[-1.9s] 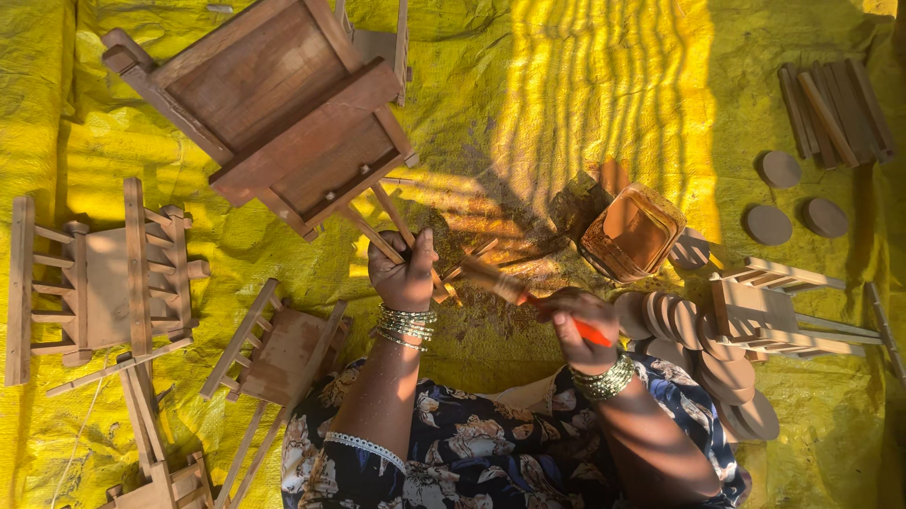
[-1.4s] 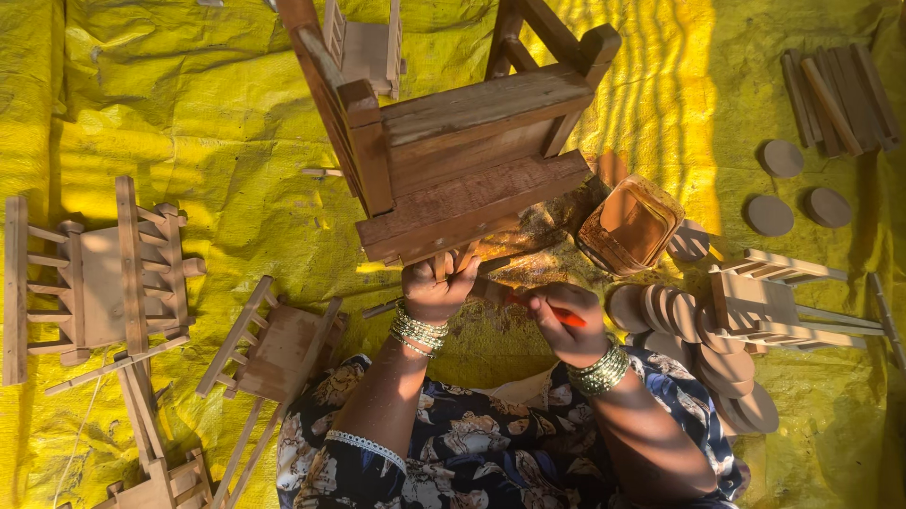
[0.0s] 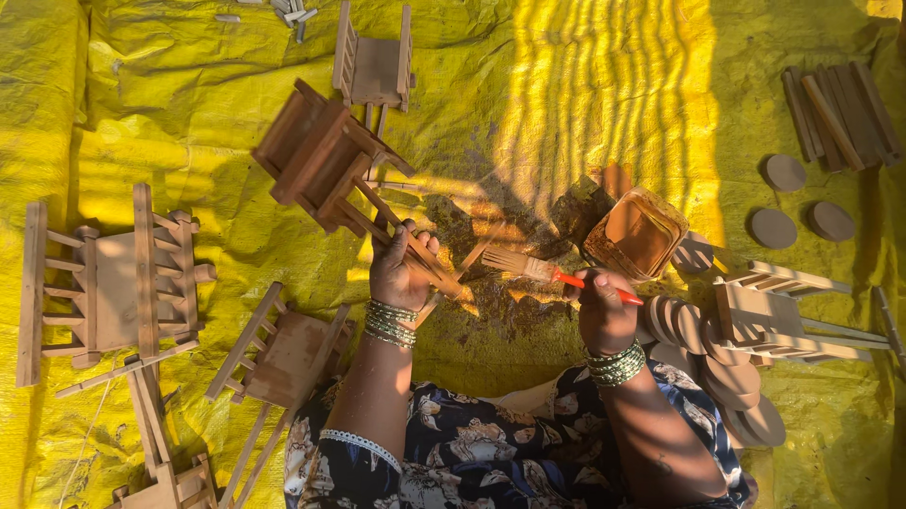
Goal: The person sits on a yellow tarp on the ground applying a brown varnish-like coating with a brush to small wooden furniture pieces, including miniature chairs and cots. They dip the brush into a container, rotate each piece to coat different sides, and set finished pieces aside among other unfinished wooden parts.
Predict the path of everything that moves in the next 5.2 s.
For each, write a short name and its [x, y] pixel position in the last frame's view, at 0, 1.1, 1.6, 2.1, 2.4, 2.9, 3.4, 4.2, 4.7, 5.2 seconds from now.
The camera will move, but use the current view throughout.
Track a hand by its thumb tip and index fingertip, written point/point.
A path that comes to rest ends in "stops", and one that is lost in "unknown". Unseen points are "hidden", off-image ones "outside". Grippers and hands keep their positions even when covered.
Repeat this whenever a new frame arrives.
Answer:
varnished miniature wooden cart: [330, 158] [345, 222] [220, 197] [203, 221] [198, 224] [203, 236] [204, 236] [302, 375] [350, 401] [359, 406]
paintbrush with red-orange handle: [556, 276] [514, 316] [519, 318] [520, 305] [528, 304] [516, 316] [499, 333] [478, 325] [483, 309] [517, 278]
left hand: [398, 232]/[393, 213] [424, 238]/[409, 229] [414, 239]/[361, 220] [409, 242]/[350, 232] [413, 243]/[356, 229] [421, 243]/[392, 225] [376, 235]/[387, 229] [442, 267]/[431, 245] [432, 271]/[417, 253] [429, 270]/[412, 255]
right hand: [604, 281]/[587, 277] [554, 329]/[543, 321] [547, 315]/[539, 322] [554, 314]/[538, 317] [564, 308]/[548, 309] [546, 310]/[531, 316] [521, 339]/[512, 333] [481, 350]/[484, 332] [479, 336]/[481, 322] [518, 297]/[518, 290]

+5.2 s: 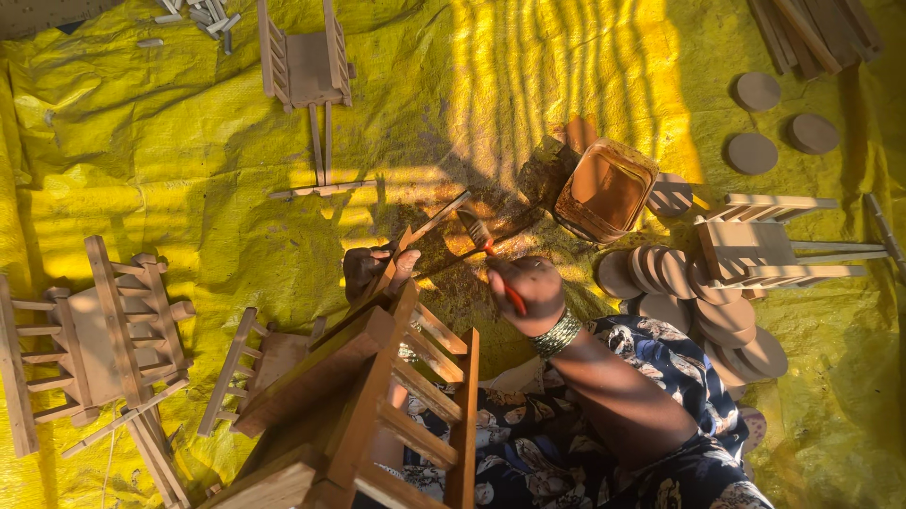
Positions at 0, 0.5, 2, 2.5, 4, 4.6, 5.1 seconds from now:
varnished miniature wooden cart: [354, 410] [352, 400] [320, 336] [409, 245] [412, 237] [454, 225] [423, 212]
paintbrush with red-orange handle: [491, 254] [489, 261] [561, 241] [699, 273] [556, 265] [513, 301] [454, 308]
left hand: [400, 264]/[379, 251] [403, 263]/[381, 254] [427, 231]/[400, 232] [429, 215]/[434, 214] [343, 308]/[343, 301] [365, 317]/[377, 313] [328, 305]/[342, 305]
right hand: [495, 273]/[494, 266] [492, 280]/[491, 277] [565, 259]/[565, 247] [745, 288]/[716, 265] [582, 272]/[564, 265] [532, 327]/[527, 305] [473, 342]/[461, 317]

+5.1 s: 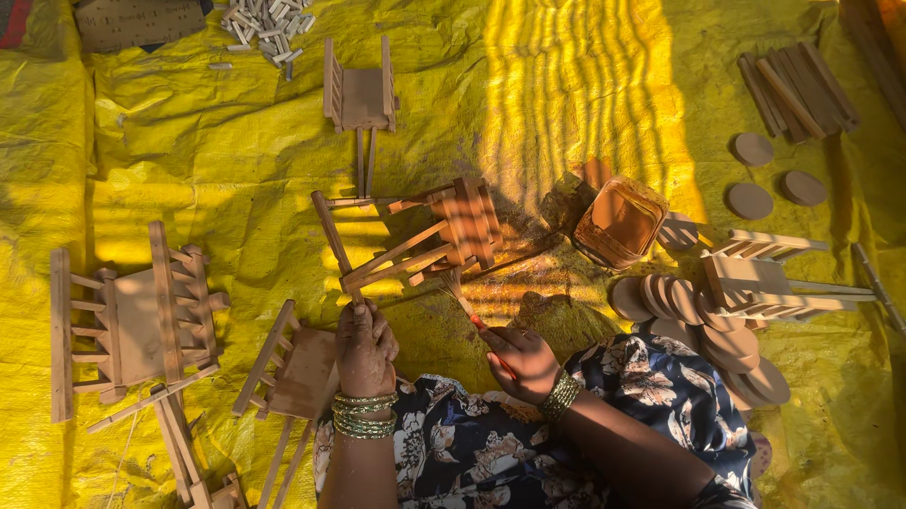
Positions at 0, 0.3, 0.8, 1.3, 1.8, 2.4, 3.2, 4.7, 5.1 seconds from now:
varnished miniature wooden cart: [456, 229] [458, 228] [454, 226] [451, 226] [438, 223] [438, 221] [439, 221] [432, 223] [426, 222]
paintbrush with red-orange handle: [476, 321] [480, 311] [511, 293] [505, 300] [466, 320] [450, 317] [438, 322] [455, 317] [441, 324]
left hand: [361, 307]/[373, 309] [369, 311]/[382, 310] [363, 309]/[377, 309] [358, 314]/[374, 310] [379, 306]/[379, 302] [377, 302]/[372, 298] [374, 306]/[371, 302] [361, 310]/[354, 302] [347, 309]/[342, 304]
right hand: [492, 355]/[482, 330] [499, 348]/[490, 324] [521, 327]/[514, 315] [514, 332]/[512, 315] [490, 347]/[478, 327] [467, 336]/[454, 318] [457, 346]/[450, 329] [469, 344]/[460, 324] [466, 356]/[448, 334]

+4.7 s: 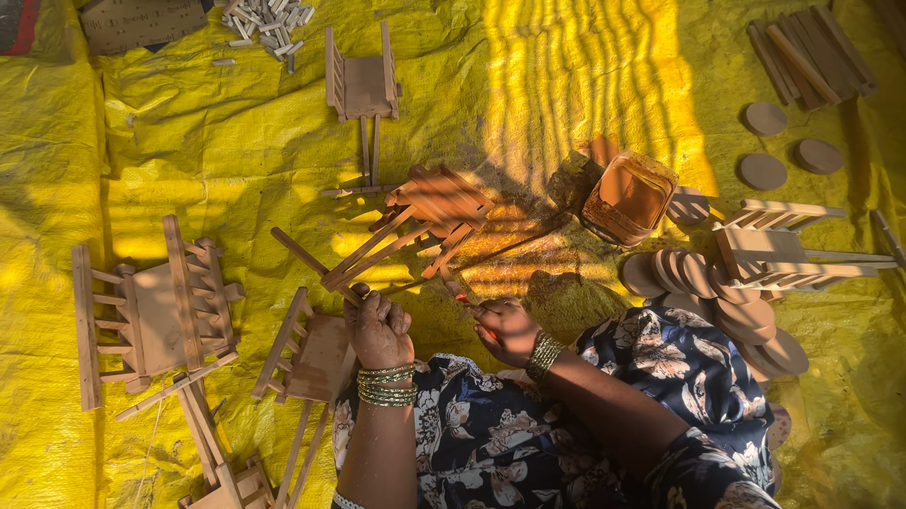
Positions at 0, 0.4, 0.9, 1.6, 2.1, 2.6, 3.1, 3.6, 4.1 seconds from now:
varnished miniature wooden cart: [439, 206] [433, 206] [428, 209] [422, 212] [420, 216] [416, 219] [418, 221] [423, 222] [428, 218]
paintbrush with red-orange handle: [466, 301] [452, 309] [482, 270] [505, 252] [495, 261] [484, 262] [479, 265] [473, 267] [475, 272]
left hand: [372, 295]/[365, 288] [358, 295]/[353, 290] [339, 290]/[338, 288] [313, 301]/[306, 290] [306, 306]/[301, 297] [304, 298]/[292, 298] [286, 290]/[281, 293] [291, 280]/[286, 284] [300, 272]/[301, 283]
right hand: [480, 327]/[471, 307] [478, 339]/[459, 319] [498, 310]/[488, 290] [505, 270]/[503, 247] [499, 285]/[486, 260] [493, 287]/[475, 267] [490, 292]/[475, 275] [481, 302]/[482, 287] [493, 306]/[484, 285]

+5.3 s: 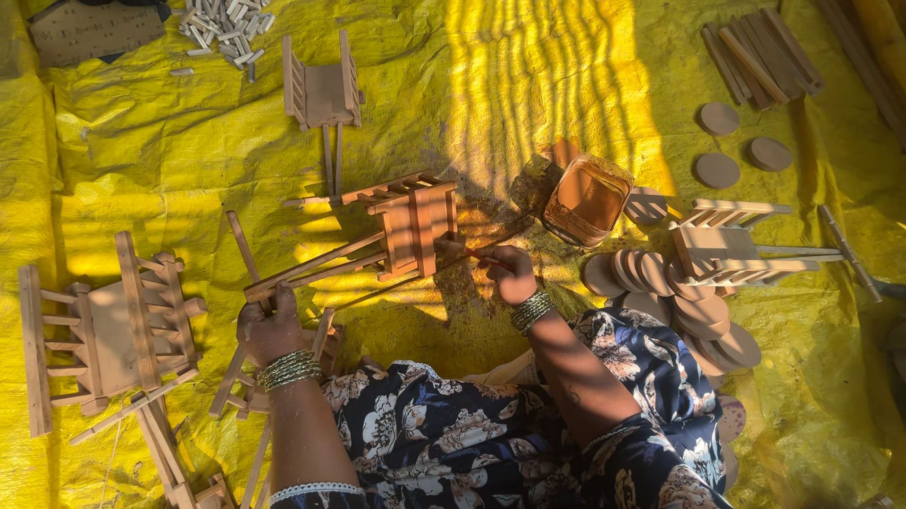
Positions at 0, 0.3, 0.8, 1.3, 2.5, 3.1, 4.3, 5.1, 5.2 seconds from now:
varnished miniature wooden cart: [411, 226] [417, 225] [436, 227] [435, 229] [386, 263] stops
paintbrush with red-orange handle: [470, 253] [448, 240] [454, 242] [481, 255] [451, 287] [454, 287] [472, 281] [456, 271] [461, 271]
left hand: [282, 284]/[277, 293] [295, 281]/[287, 287] [334, 278]/[310, 277] [306, 273]/[288, 274] [312, 316]/[208, 304] [297, 308]/[256, 298] [305, 305]/[263, 295] [317, 305]/[271, 296] [318, 305]/[271, 295]
right hand: [490, 269]/[478, 256] [466, 274]/[456, 247] [477, 285]/[464, 252] [511, 286]/[495, 267] [446, 276]/[431, 279] [454, 284]/[449, 272] [469, 276]/[463, 263] stops

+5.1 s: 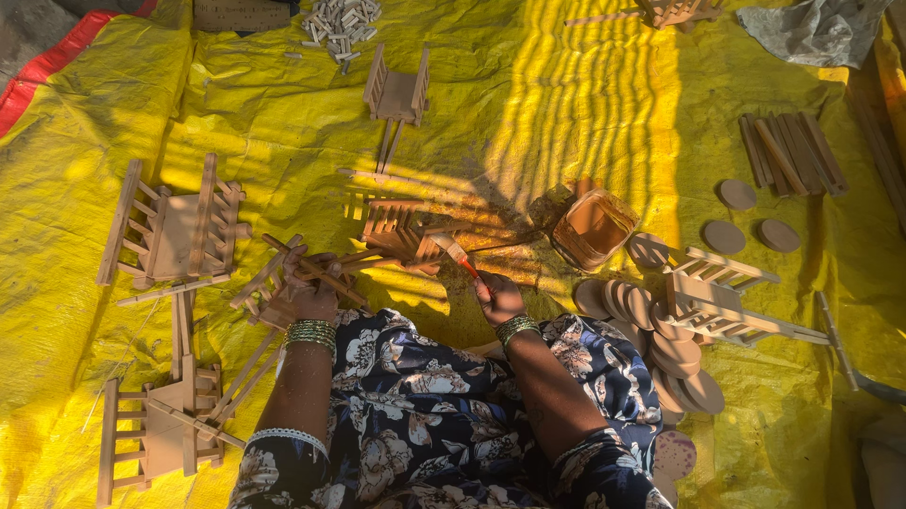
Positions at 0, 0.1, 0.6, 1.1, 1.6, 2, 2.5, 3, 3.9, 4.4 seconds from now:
varnished miniature wooden cart: [405, 238] [406, 237] [409, 238] [401, 230] [435, 238] [440, 243] [449, 237] [452, 242] [448, 246] [443, 241]
paintbrush with red-orange handle: [467, 266] [472, 267] [469, 278] [505, 249] [463, 265] [476, 248] [449, 263] [480, 254] [486, 261] [455, 266]
left hand: [344, 253]/[309, 234] [344, 254]/[310, 233] [338, 252]/[306, 234] [309, 260]/[282, 245] [375, 288]/[357, 272] [387, 293]/[373, 278] [410, 298]/[402, 281] [427, 301]/[419, 284] [420, 305]/[413, 287] [403, 297]/[392, 282]
right hand: [473, 275]/[471, 266] [475, 275]/[475, 267] [463, 275]/[462, 270] [510, 256]/[508, 245] [469, 276]/[469, 259] [490, 276]/[486, 261] [467, 292]/[463, 271] [484, 285]/[487, 267] [488, 285]/[487, 263] [463, 293]/[458, 272]

